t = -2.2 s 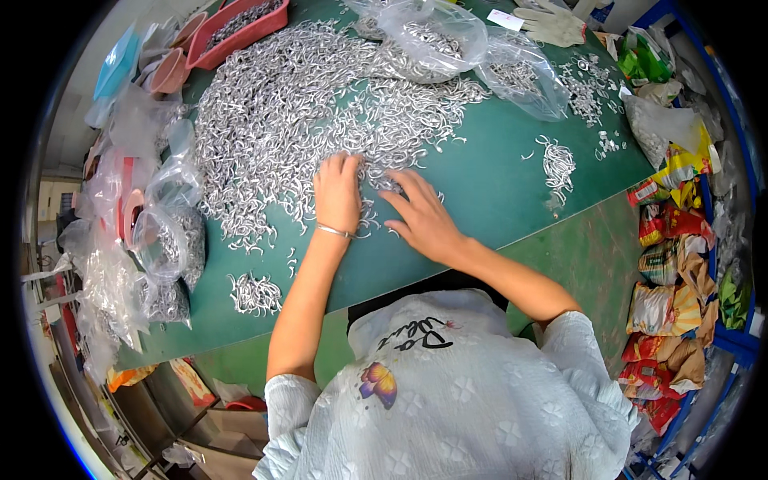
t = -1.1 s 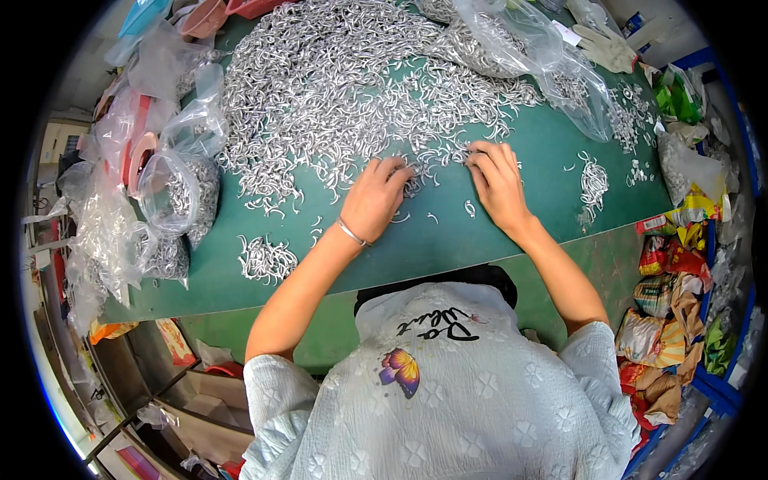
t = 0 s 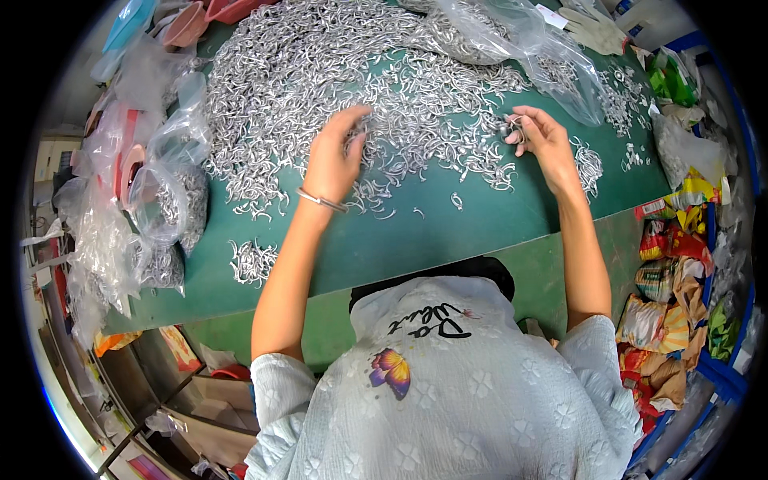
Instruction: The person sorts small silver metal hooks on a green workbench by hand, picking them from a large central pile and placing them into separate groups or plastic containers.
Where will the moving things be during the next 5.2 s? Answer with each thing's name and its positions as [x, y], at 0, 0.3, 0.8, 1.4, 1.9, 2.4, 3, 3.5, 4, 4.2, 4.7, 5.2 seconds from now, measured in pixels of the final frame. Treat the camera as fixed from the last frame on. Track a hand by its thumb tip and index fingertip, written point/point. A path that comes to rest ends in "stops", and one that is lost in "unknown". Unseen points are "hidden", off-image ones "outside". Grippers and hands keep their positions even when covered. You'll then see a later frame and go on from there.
bunch of silver metal hooks: hidden hidden hidden hidden hidden hidden hidden hidden [417, 236] [426, 242] [433, 242] [442, 241]
left hand: [363, 137]/[373, 110] [426, 172]/[439, 141] [394, 167]/[401, 155] [449, 228]/[461, 207] [454, 240]/[463, 219] [308, 260]/[294, 248] [462, 237]/[465, 221] [453, 215]/[452, 199] [418, 240]/[415, 234] [425, 244]/[422, 239] [431, 246]/[429, 239] [436, 246]/[435, 240]
right hand: [518, 120]/[511, 114] [492, 177]/[492, 145] [507, 151]/[505, 135] [514, 186]/[517, 173] [528, 178]/[532, 168] [494, 206]/[501, 198] [504, 204]/[509, 201] [466, 231]/[468, 224] [512, 200]/[520, 197] [517, 188]/[523, 182] [503, 183]/[508, 181] [456, 194]/[471, 158]

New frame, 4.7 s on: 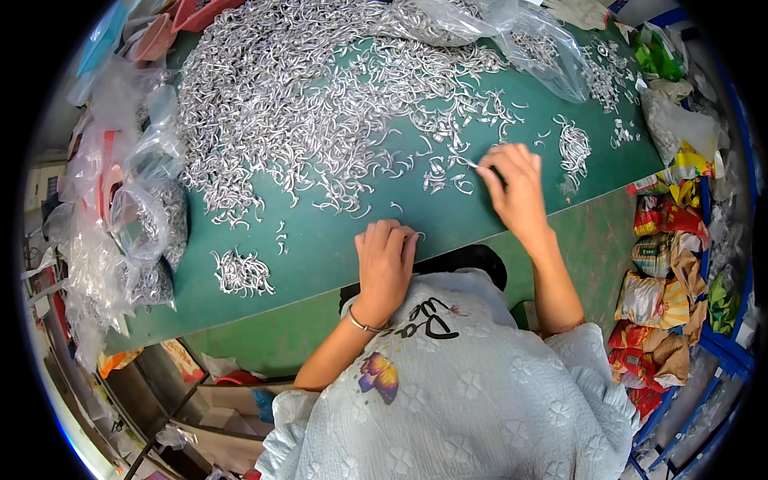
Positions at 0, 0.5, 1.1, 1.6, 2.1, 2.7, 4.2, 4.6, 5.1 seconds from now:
bunch of silver metal hooks: [415, 235] [426, 234] [413, 243] [426, 247] [419, 245] [413, 248] stops
left hand: [414, 239]/[411, 233] [420, 239]/[418, 233] [411, 246]/[407, 241] [425, 250]/[422, 242] [414, 250]/[412, 242] [406, 253]/[412, 239] [400, 253]/[404, 242] [399, 255]/[403, 244] [400, 260]/[407, 248]
right hand: [485, 168]/[490, 166] [436, 184]/[449, 145] [413, 148]/[404, 136] [400, 177]/[390, 171] [435, 159]/[430, 149] [445, 189]/[449, 185] [406, 176]/[413, 172] [429, 184]/[431, 173] [413, 223]/[413, 216]

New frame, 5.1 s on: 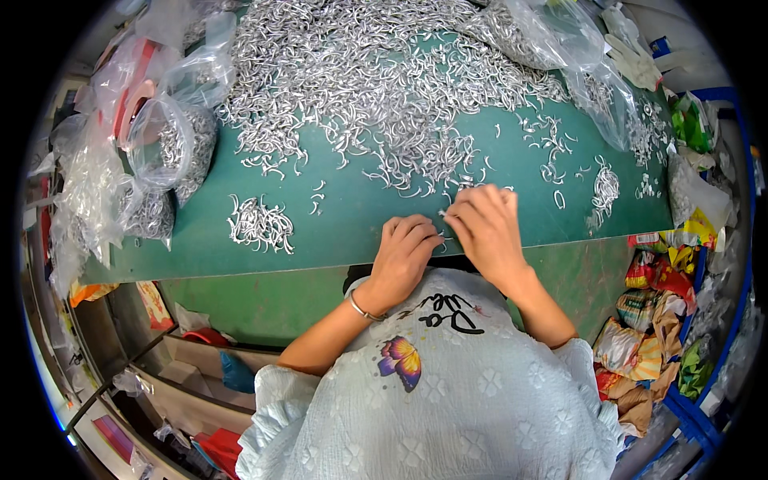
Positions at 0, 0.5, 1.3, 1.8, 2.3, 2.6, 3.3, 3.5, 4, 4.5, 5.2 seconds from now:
bunch of silver metal hooks: [440, 239] [444, 237] [443, 238] [447, 235] [444, 230] [444, 234] [430, 231] [425, 232] [412, 234] [396, 234] [399, 223]
small cluster of silver hooks: [468, 190] [468, 190] [468, 190] [468, 190] [468, 190] [468, 190] [482, 176] [491, 180] stops
left hand: [428, 250]/[439, 239] [428, 248]/[447, 233] [428, 247]/[446, 231] [429, 244]/[446, 229] [428, 244]/[448, 228] [428, 248]/[446, 232] [418, 252]/[435, 234] [412, 251]/[426, 235] [404, 254]/[416, 242] [389, 254]/[401, 241] [386, 248]/[406, 228]
right hand: [453, 217]/[455, 209] [482, 177]/[486, 173] [462, 210]/[465, 203] [475, 156]/[482, 151] [478, 201]/[484, 193] [491, 194]/[494, 188] [470, 191]/[471, 180] [423, 201]/[420, 192] [412, 192]/[404, 178] [400, 207]/[403, 197] [397, 177]/[390, 166]

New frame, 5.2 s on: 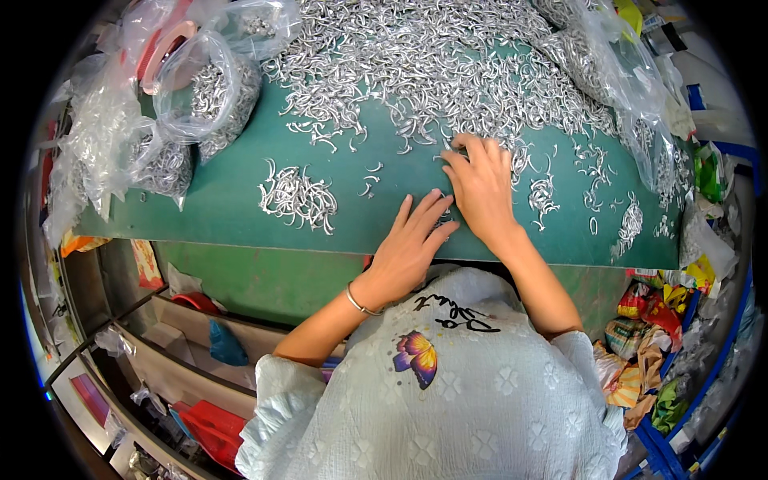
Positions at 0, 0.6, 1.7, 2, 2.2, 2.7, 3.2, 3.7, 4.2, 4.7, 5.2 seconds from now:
bunch of silver metal hooks: [444, 220] [425, 222] [420, 216] [425, 217] stops
left hand: [426, 242]/[451, 227] [409, 233]/[432, 209] [410, 229]/[436, 208] [414, 230]/[441, 208] stops
right hand: [451, 174]/[448, 162] [595, 220]/[598, 219] [566, 209]/[575, 198] [564, 204]/[570, 196] [566, 208]/[571, 199] [559, 210]/[567, 210] [564, 219]/[570, 219] [577, 176]/[602, 165] [573, 164]/[576, 151] [565, 168]/[570, 168] [611, 219]/[616, 217]

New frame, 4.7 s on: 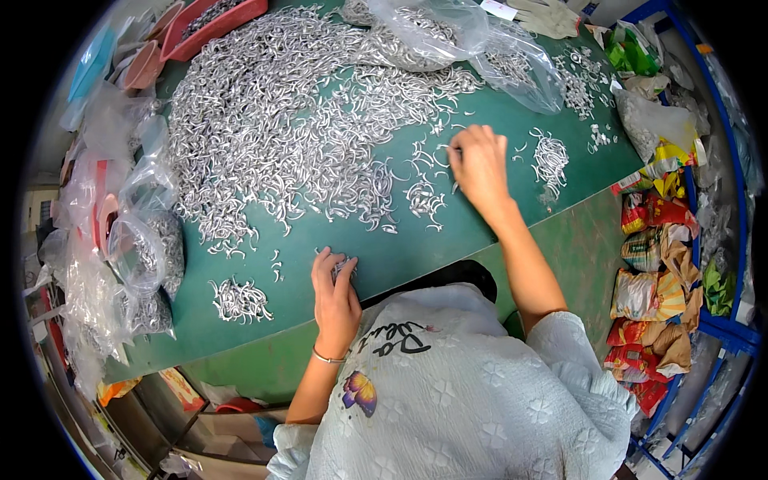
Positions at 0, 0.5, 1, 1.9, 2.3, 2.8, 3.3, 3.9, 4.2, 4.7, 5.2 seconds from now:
bunch of silver metal hooks: [342, 269] [342, 270] [342, 270] [380, 262] [392, 256] [383, 265] [368, 269] [364, 257] stops
left hand: [341, 285]/[354, 260] [343, 284]/[353, 260] [342, 283]/[354, 260] [378, 276]/[391, 251] [386, 273]/[404, 252] [382, 278]/[394, 261] [375, 280]/[381, 261] [375, 271]/[376, 253] stops
right hand: [451, 150]/[456, 148] [533, 167]/[536, 162] [472, 166]/[479, 158] [399, 237]/[396, 231] [491, 158]/[498, 158] [464, 184]/[471, 177] [464, 182]/[467, 172] [465, 160]/[469, 156] [442, 160]/[449, 156] [432, 155]/[439, 151] [437, 156]/[439, 151]

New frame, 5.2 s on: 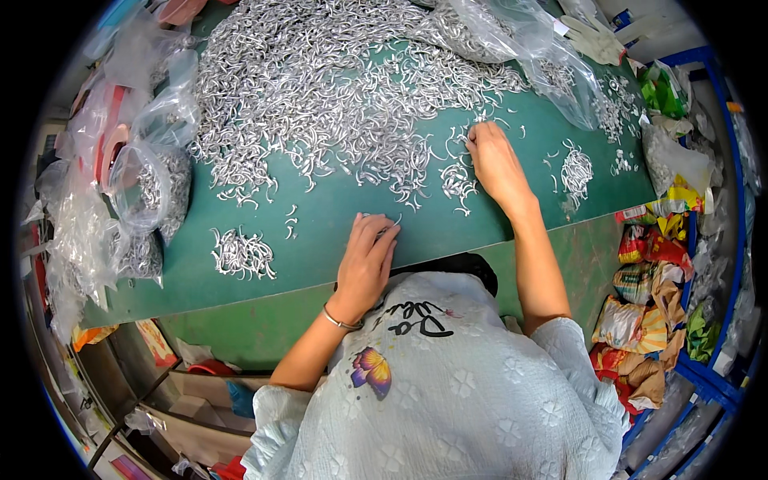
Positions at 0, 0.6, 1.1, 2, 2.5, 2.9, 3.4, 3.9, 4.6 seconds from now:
bunch of silver metal hooks: [383, 232] [378, 234] [382, 233] [382, 233] [373, 232] [365, 233] [363, 236] [383, 237] [391, 236]
left hand: [391, 245]/[397, 227] [388, 244]/[378, 213] [386, 243]/[382, 214] [390, 248]/[397, 229] [374, 244]/[382, 230] [369, 241]/[372, 224] [372, 241]/[377, 226] [389, 245]/[386, 215] [404, 250]/[401, 226]
right hand: [471, 145]/[474, 140] [414, 196]/[418, 189] [423, 205]/[424, 198] [436, 190]/[435, 184] [525, 174]/[531, 174] [524, 168]/[530, 160] [477, 150]/[486, 150] [410, 217]/[414, 211] [415, 204]/[419, 204]

